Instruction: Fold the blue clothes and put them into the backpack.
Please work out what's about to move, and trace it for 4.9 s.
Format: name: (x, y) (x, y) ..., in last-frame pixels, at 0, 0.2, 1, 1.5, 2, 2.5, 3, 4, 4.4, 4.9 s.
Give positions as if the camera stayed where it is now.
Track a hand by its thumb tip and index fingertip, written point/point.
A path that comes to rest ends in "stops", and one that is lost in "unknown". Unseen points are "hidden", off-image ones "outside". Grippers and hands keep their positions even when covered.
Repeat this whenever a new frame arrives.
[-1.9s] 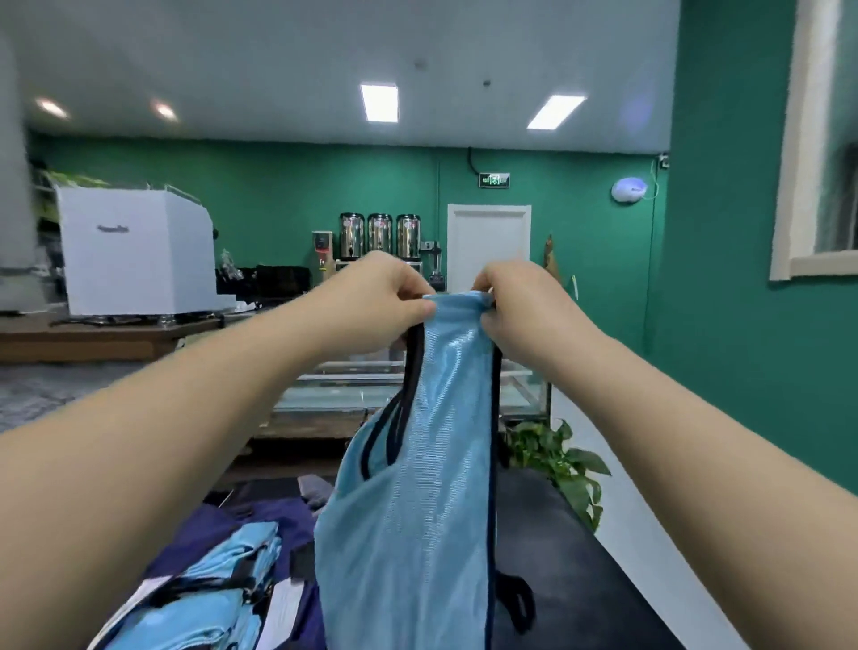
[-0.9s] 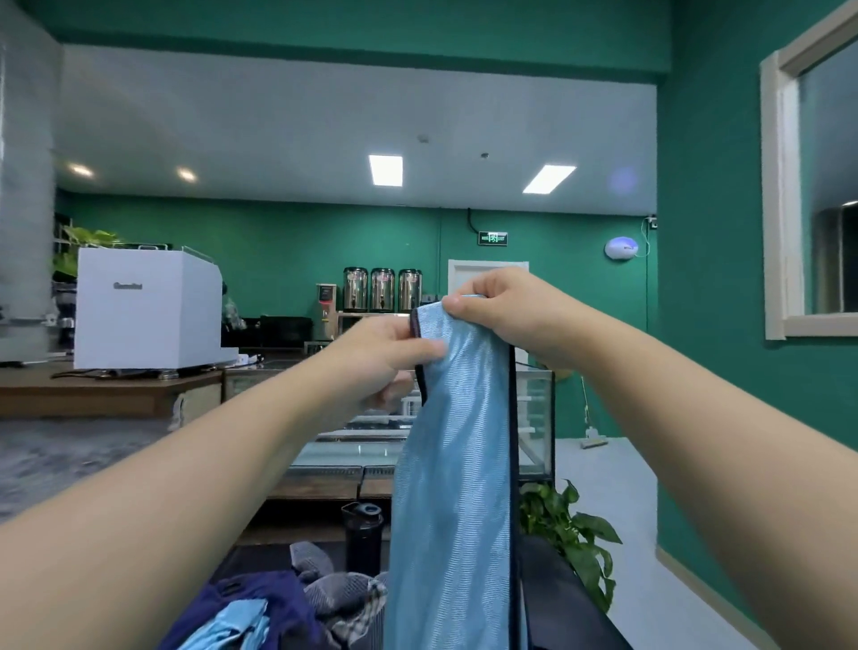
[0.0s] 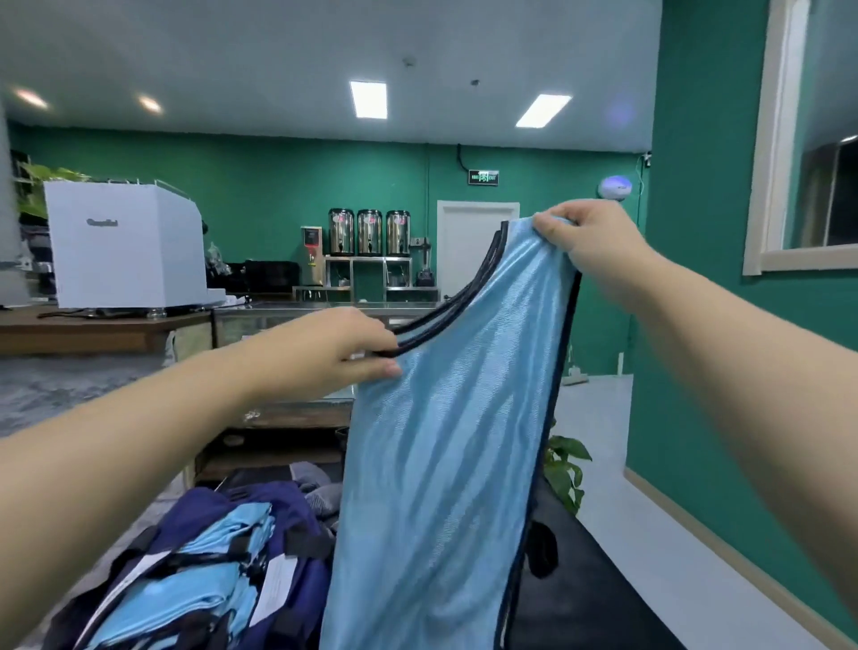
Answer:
light blue sports vest with black trim: (449, 456) (433, 486) (464, 572) (458, 562) (446, 596) (443, 623) outside outside outside outside
left hand: (413, 365)/(375, 375) (395, 370)/(379, 389) (404, 495)/(389, 482) (399, 497)/(417, 498) (391, 543)/(405, 532) (390, 563)/(401, 550) stops
right hand: (533, 212)/(529, 230) (534, 210)/(529, 233) (494, 376)/(497, 391) (481, 411)/(484, 419) (472, 459)/(472, 466) (459, 522)/(462, 525) (535, 594)/(505, 585) (540, 605)/(524, 611) (518, 623)/(500, 605) (507, 627)/(493, 592)

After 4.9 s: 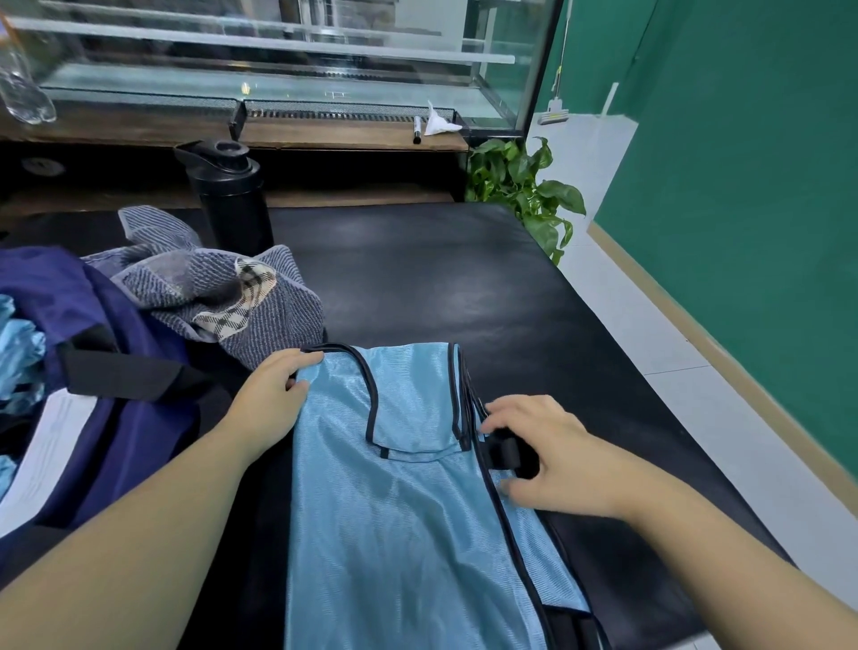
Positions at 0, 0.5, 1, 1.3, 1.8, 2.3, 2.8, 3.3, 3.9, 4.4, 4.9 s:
light blue sports vest with black trim: (406, 507) (407, 505) (407, 506) (408, 501) (414, 475) (435, 562) (454, 565) (443, 564) (453, 575) (461, 581) (477, 582)
left hand: (304, 380)/(321, 353) (302, 381)/(319, 353) (303, 379)/(321, 352) (312, 371)/(310, 337) (313, 320)/(319, 319) (302, 513)/(325, 497) (451, 543)/(458, 475) (442, 517)/(465, 481) (448, 542)/(475, 503) (427, 476)/(431, 484) (476, 523)/(475, 524)
right hand: (496, 483)/(474, 428) (534, 437)/(528, 453) (517, 413)/(500, 394) (430, 358)/(463, 348) (453, 334)/(468, 329) (518, 463)/(484, 433) (540, 502)/(521, 497) (554, 493)/(539, 498) (586, 490)/(554, 457) (542, 496)/(558, 517) (531, 450)/(520, 429)

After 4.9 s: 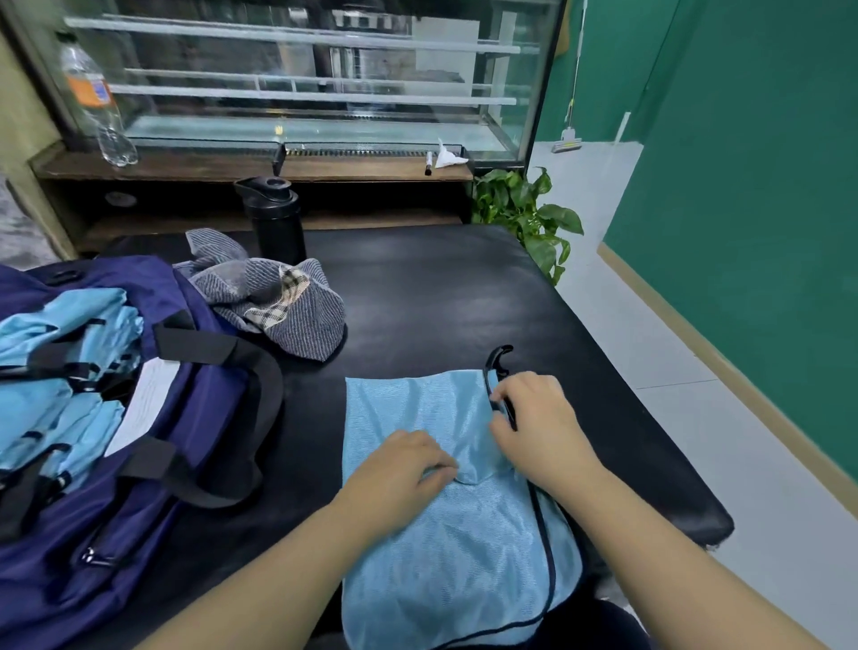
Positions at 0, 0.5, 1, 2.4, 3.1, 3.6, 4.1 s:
light blue sports vest with black trim: (456, 507) (442, 493) (413, 451) (398, 476) (388, 488) (385, 447) (363, 449)
left hand: (456, 462)/(458, 467) (371, 400)/(370, 384) (353, 324)/(343, 325) (341, 417)/(345, 412) (299, 545)/(344, 528) (340, 525)/(356, 486) (308, 457)/(328, 449)
right hand: (500, 407)/(493, 393) (483, 388)/(470, 376) (472, 342)/(473, 328) (446, 526)/(429, 522) (476, 563)/(438, 510) (450, 456)/(442, 469) (433, 457)/(435, 470)

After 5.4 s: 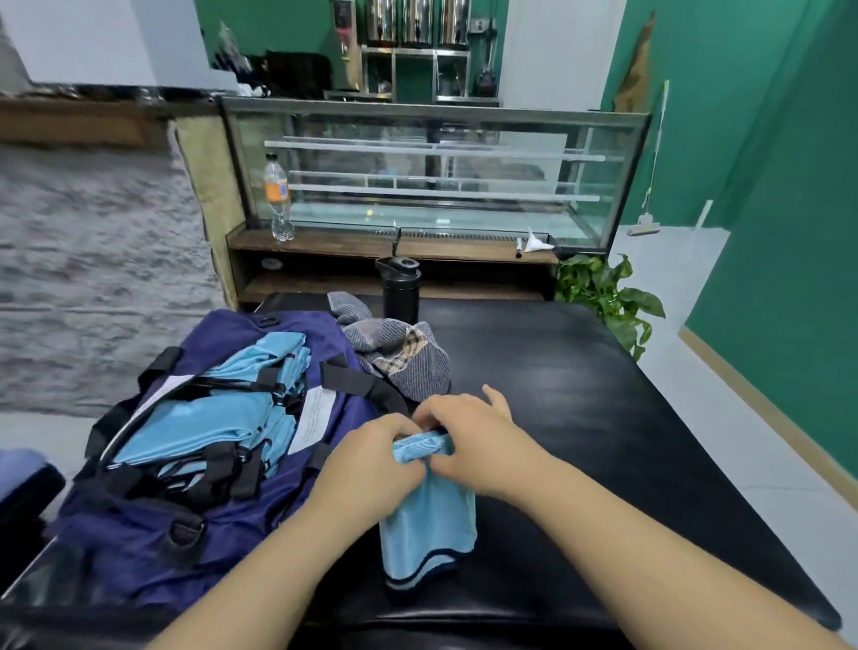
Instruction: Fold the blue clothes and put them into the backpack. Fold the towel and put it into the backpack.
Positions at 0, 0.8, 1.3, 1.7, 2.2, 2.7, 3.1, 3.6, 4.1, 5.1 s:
light blue sports vest with black trim: (429, 512) (261, 434) (183, 410) (190, 418) (199, 417) (237, 424) (247, 425) stops
purple duffel backpack: (221, 442) (221, 442) (221, 442) (236, 456) (232, 462) (229, 448) (230, 452) (227, 447) (223, 439) (237, 436)
left hand: (418, 459)/(424, 445) (214, 423)/(213, 419) (137, 399)/(134, 410) (162, 384)/(149, 418) (116, 415)/(138, 403) (118, 402)/(171, 358) (216, 374)/(228, 377) (255, 380)/(281, 369) (257, 391)/(275, 367) (252, 391)/(273, 373)
right hand: (429, 445)/(414, 418) (316, 392)/(319, 412) (245, 403)/(250, 412) (176, 454)/(170, 414) (218, 440)/(162, 399) (200, 463)/(176, 432) (307, 420)/(302, 432) (311, 407)/(329, 403) (283, 371)/(295, 382) (416, 370)/(419, 354)

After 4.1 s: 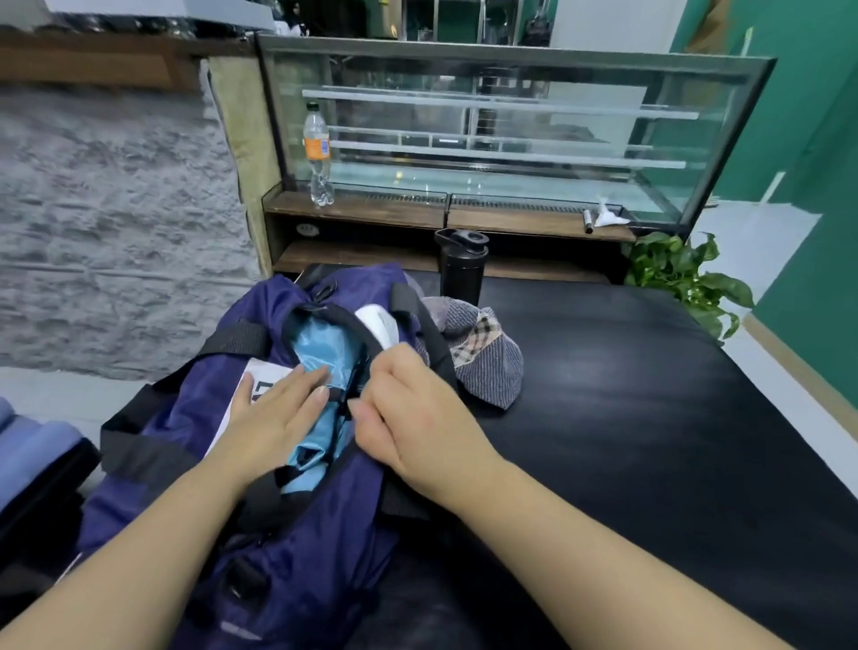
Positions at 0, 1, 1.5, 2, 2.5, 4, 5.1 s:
gray striped towel with plaid patch: (476, 346) (454, 338) (516, 431) (593, 552) outside hidden hidden
purple duffel backpack: (275, 456) (289, 445) (300, 456) (265, 458) stops
left hand: (316, 398)/(330, 361) (308, 397)/(330, 371) (328, 406)/(327, 367) (541, 525)/(526, 457) (653, 564)/(639, 600) outside outside
right hand: (360, 387)/(371, 399) (484, 366)/(487, 346) (548, 486)/(543, 469) (626, 610)/(618, 601) (679, 615)/(671, 557) outside outside

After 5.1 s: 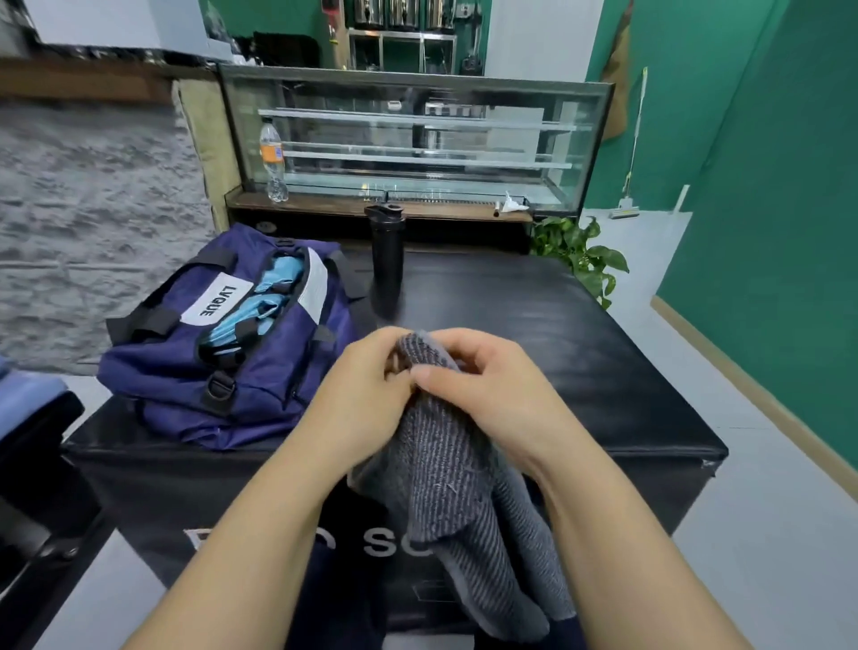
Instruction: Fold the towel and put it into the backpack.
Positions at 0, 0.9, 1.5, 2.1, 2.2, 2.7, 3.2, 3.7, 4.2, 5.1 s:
gray striped towel with plaid patch: (456, 482) (442, 497) (432, 525) (439, 500) (450, 478) (475, 424) (468, 401) (470, 412) (492, 457) (462, 460)
left hand: (407, 374)/(437, 349) (441, 398)/(459, 379) (454, 393)/(451, 396) (471, 390)/(461, 359) (457, 391)/(461, 360) (363, 384)/(335, 375) (337, 272)/(324, 254) (343, 264)/(340, 274) (484, 343)/(497, 346) (481, 358)/(470, 343)
right hand: (412, 374)/(401, 353) (476, 383)/(451, 378) (459, 419)/(414, 404) (489, 346)/(468, 357) (505, 314)/(484, 327) (595, 245)/(573, 262) (651, 260)/(629, 275) (649, 278)/(623, 278) (520, 298)/(498, 308) (491, 323)/(466, 321)

